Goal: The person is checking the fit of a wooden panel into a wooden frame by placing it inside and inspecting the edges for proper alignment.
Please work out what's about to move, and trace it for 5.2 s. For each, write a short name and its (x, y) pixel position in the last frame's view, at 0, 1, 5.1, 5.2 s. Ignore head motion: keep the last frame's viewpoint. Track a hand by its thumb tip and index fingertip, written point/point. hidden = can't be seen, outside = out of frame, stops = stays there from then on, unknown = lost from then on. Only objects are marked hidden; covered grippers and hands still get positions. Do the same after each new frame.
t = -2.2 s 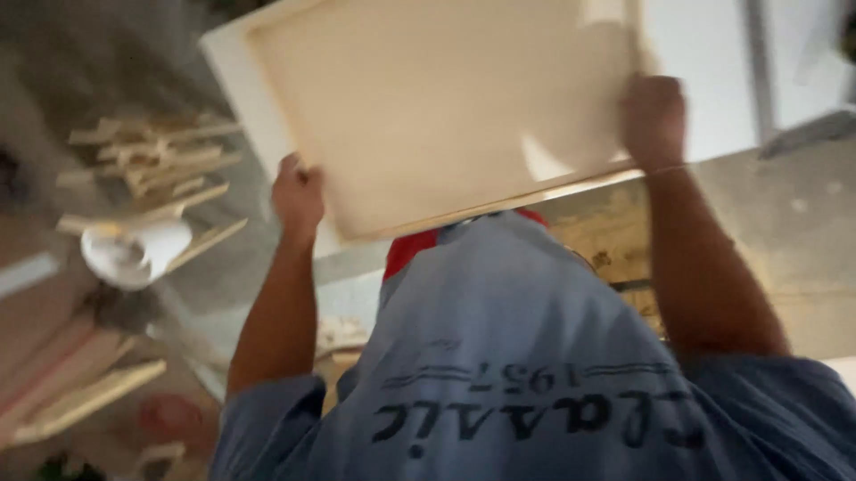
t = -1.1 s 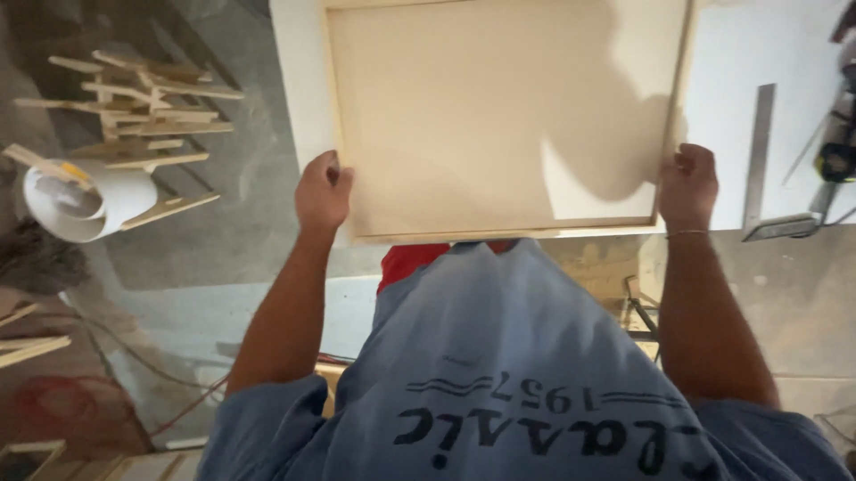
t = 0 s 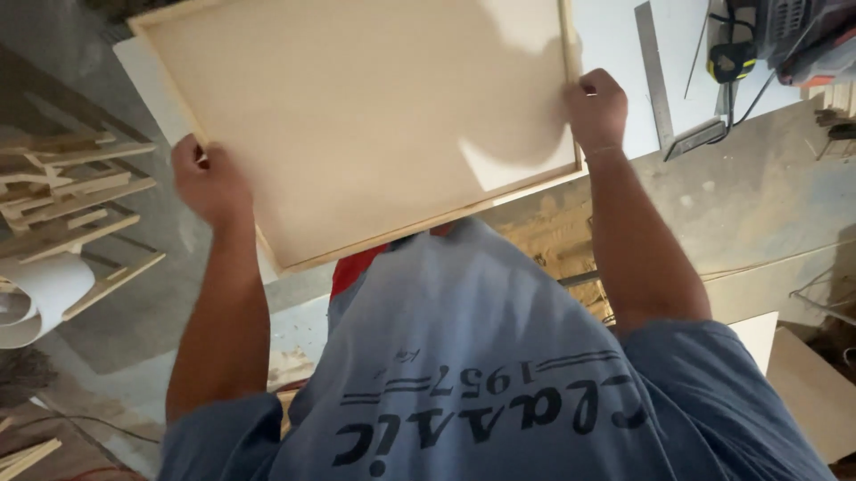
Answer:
wooden frame with inset pale panel: (381, 114) (414, 89) (410, 113) (409, 116)
left hand: (210, 153)/(206, 139) (201, 106)/(212, 110) outside outside
right hand: (574, 93)/(576, 100) (615, 39)/(613, 60) (431, 214)/(443, 238) (444, 215)/(447, 234)

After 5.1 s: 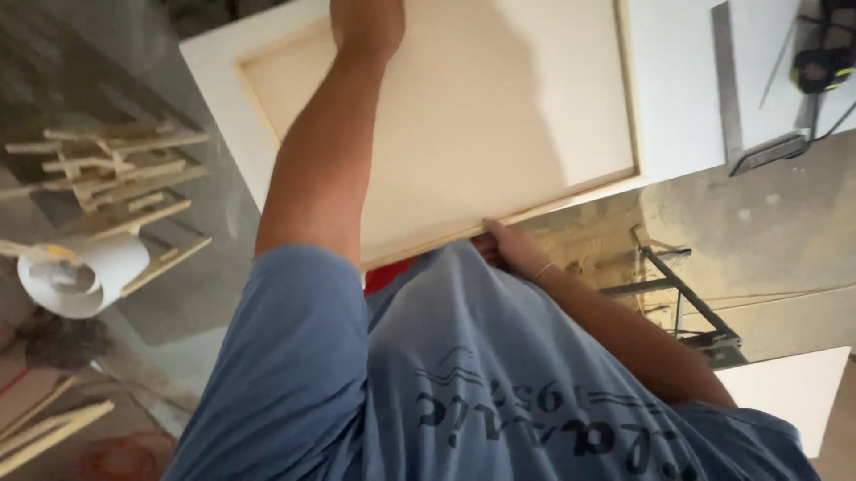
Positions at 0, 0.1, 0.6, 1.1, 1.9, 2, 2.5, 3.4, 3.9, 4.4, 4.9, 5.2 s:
wooden frame with inset pale panel: (455, 120) (453, 123) outside outside outside outside (439, 63) (455, 110) (454, 93) (455, 92) (457, 99) (454, 99)
left hand: outside outside outside (403, 73)/(406, 69) (388, 136)/(406, 153) (401, 150)/(421, 161) (424, 148)/(435, 147) (408, 239)/(421, 244) (406, 228)/(424, 236) (469, 226)/(458, 185) (476, 221)/(480, 166) (475, 223)/(480, 168)
right hand: (469, 224)/(479, 248) (483, 225)/(484, 244) (574, 135)/(568, 126) outside unknown

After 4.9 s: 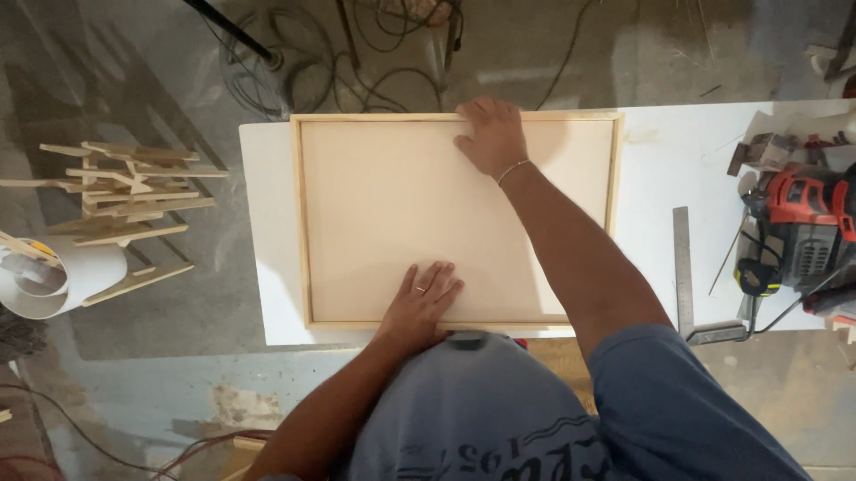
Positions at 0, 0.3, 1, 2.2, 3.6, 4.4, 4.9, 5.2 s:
wooden frame with inset pale panel: (455, 222) (452, 222) (460, 222) (451, 215) (459, 217) (424, 215) (428, 213) (435, 209)
left hand: (448, 330)/(462, 284) (446, 331)/(461, 285) (451, 334)/(461, 283) (453, 339)/(462, 285) (459, 334)/(463, 279) (404, 269)/(370, 232) (380, 259)/(337, 224) (379, 263)/(342, 220)
right hand: (461, 141)/(460, 114) (458, 142)/(461, 112) (459, 153)/(465, 109) (478, 147)/(483, 104) (459, 150)/(466, 104) (465, 140)/(468, 99) (467, 140)/(473, 97) (472, 139)/(480, 94)

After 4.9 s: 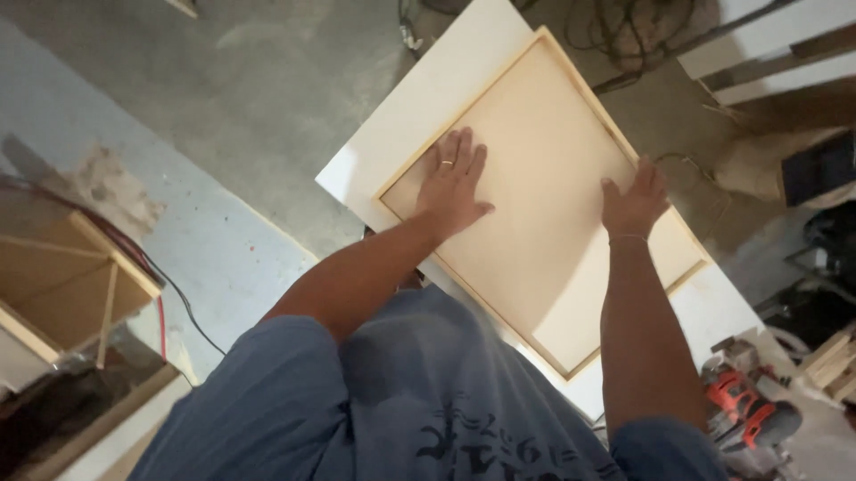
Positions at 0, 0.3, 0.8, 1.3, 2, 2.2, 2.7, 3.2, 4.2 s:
wooden frame with inset pale panel: (542, 207) (542, 208) (552, 220) (548, 222) (556, 235) (562, 245) (567, 239) (557, 223) (532, 240)
left hand: (489, 209)/(482, 150) (477, 210)/(482, 148) (471, 205)/(484, 148) (454, 151)/(453, 110) (439, 155)/(439, 121) (443, 164)/(440, 128) (446, 217)/(472, 167) (434, 143)/(426, 135) (415, 147)/(412, 128)
right hand: (607, 181)/(646, 159) (601, 182)/(642, 159) (530, 265)/(550, 249) (457, 403)/(451, 405) (575, 374)/(580, 368) (579, 379)/(586, 373) (558, 339)/(594, 352) (596, 343)/(605, 351) (609, 361)/(601, 360)

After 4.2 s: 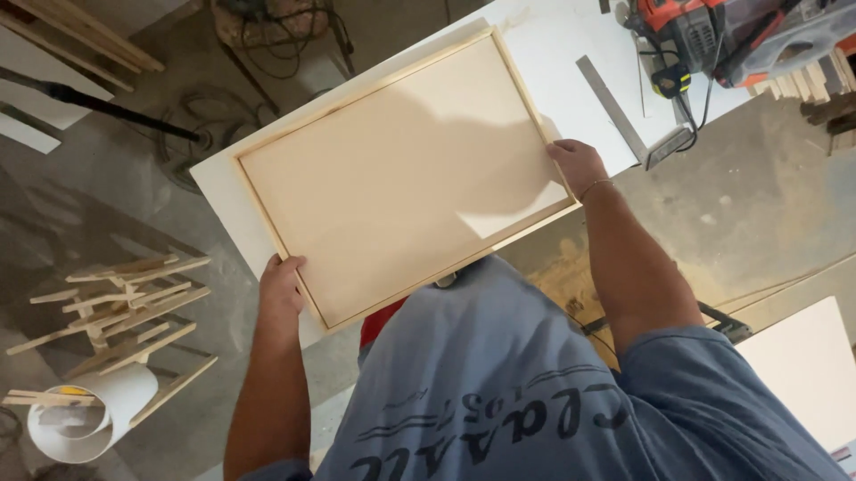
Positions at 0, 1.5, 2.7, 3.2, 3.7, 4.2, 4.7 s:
wooden frame with inset pale panel: (408, 183) (424, 174) (414, 174) (409, 183) (395, 187) (390, 189) (406, 175)
right hand: (545, 145)/(553, 146) (562, 147)/(563, 148) (558, 147)/(560, 154) (563, 146)/(562, 145) (555, 147)/(559, 145) stops

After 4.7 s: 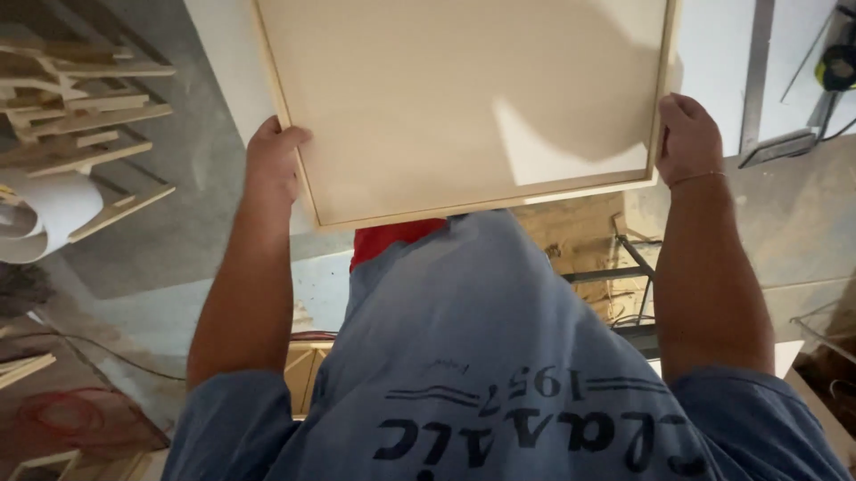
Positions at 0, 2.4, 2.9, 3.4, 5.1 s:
wooden frame with inset pale panel: (471, 73) (471, 77) (465, 65) (463, 56) (460, 59)
right hand: (666, 100)/(658, 101) (489, 201)/(487, 199) (498, 188)/(487, 199) (500, 185)/(478, 203) (492, 182)/(478, 195)

